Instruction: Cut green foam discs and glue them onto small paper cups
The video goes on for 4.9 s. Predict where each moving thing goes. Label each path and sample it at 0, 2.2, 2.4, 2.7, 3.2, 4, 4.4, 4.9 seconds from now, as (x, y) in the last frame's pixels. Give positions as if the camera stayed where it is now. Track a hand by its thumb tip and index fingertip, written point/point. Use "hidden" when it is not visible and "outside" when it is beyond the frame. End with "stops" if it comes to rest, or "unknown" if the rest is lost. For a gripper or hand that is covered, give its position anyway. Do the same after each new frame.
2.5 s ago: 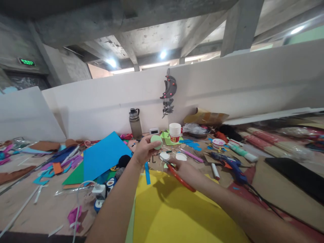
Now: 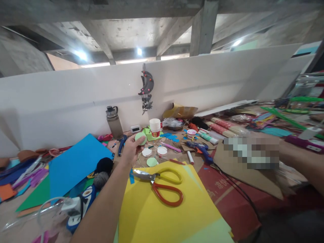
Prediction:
green foam disc: (140, 138) (137, 136) (141, 135) (147, 139) (150, 147) (162, 145) (162, 150) (163, 151)
left hand: (146, 138)/(144, 138) (142, 136)/(140, 136) (146, 138)/(144, 136) (152, 142)/(149, 140) (148, 146)/(148, 149) (153, 147)/(152, 150) (152, 148)/(152, 149) (153, 151)/(154, 152)

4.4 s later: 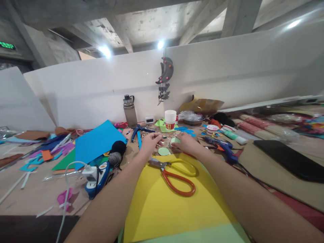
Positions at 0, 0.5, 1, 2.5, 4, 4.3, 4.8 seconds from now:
green foam disc: (175, 141) (175, 142) (175, 143) (173, 141) (172, 140) (171, 132) (168, 133)
green foam disc: (164, 152) (164, 152) (166, 152) (163, 142) (171, 148) (161, 135) (164, 135)
left hand: (165, 134)/(164, 136) (165, 138)/(166, 140) (168, 145)/(171, 143) (164, 141)/(165, 141) (171, 148)/(171, 148) (162, 135)/(164, 133) (165, 132)/(167, 132)
right hand: (172, 143)/(175, 139) (180, 140)/(178, 140) (178, 139)/(177, 143) (176, 144)/(178, 143) (176, 140)/(173, 137) (173, 129)/(173, 128) (170, 131)/(172, 129)

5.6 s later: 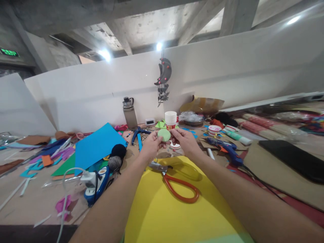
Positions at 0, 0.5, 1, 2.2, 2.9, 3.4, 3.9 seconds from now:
green foam disc: (164, 135) (166, 136) (166, 136) (164, 135) (168, 134) (171, 134) (168, 136)
green foam disc: (164, 136) (166, 137) (165, 137) (163, 136) (161, 134) (161, 148) (161, 160)
left hand: (166, 135)/(164, 133) (166, 133)/(168, 133) (169, 137)/(170, 134) (168, 136)/(169, 133) (163, 134)/(164, 132) (164, 144)/(164, 148) (164, 145)/(161, 150)
right hand: (171, 130)/(169, 135) (170, 133)/(171, 136) (169, 134)/(170, 136) (168, 134)/(168, 135) (172, 130)/(174, 134) (174, 130)/(175, 134) (172, 132)/(173, 136)

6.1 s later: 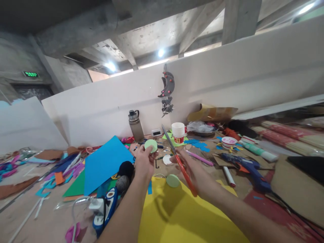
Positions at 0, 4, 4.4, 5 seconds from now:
red-handled scissors: (180, 164) (188, 160) stops
green foam disc: (150, 146) (168, 137) stops
left hand: (153, 145)/(149, 144) (172, 136)/(168, 134) stops
right hand: (177, 153)/(169, 154) (178, 157)/(175, 149) (178, 155)/(176, 150) (177, 157)/(177, 152)

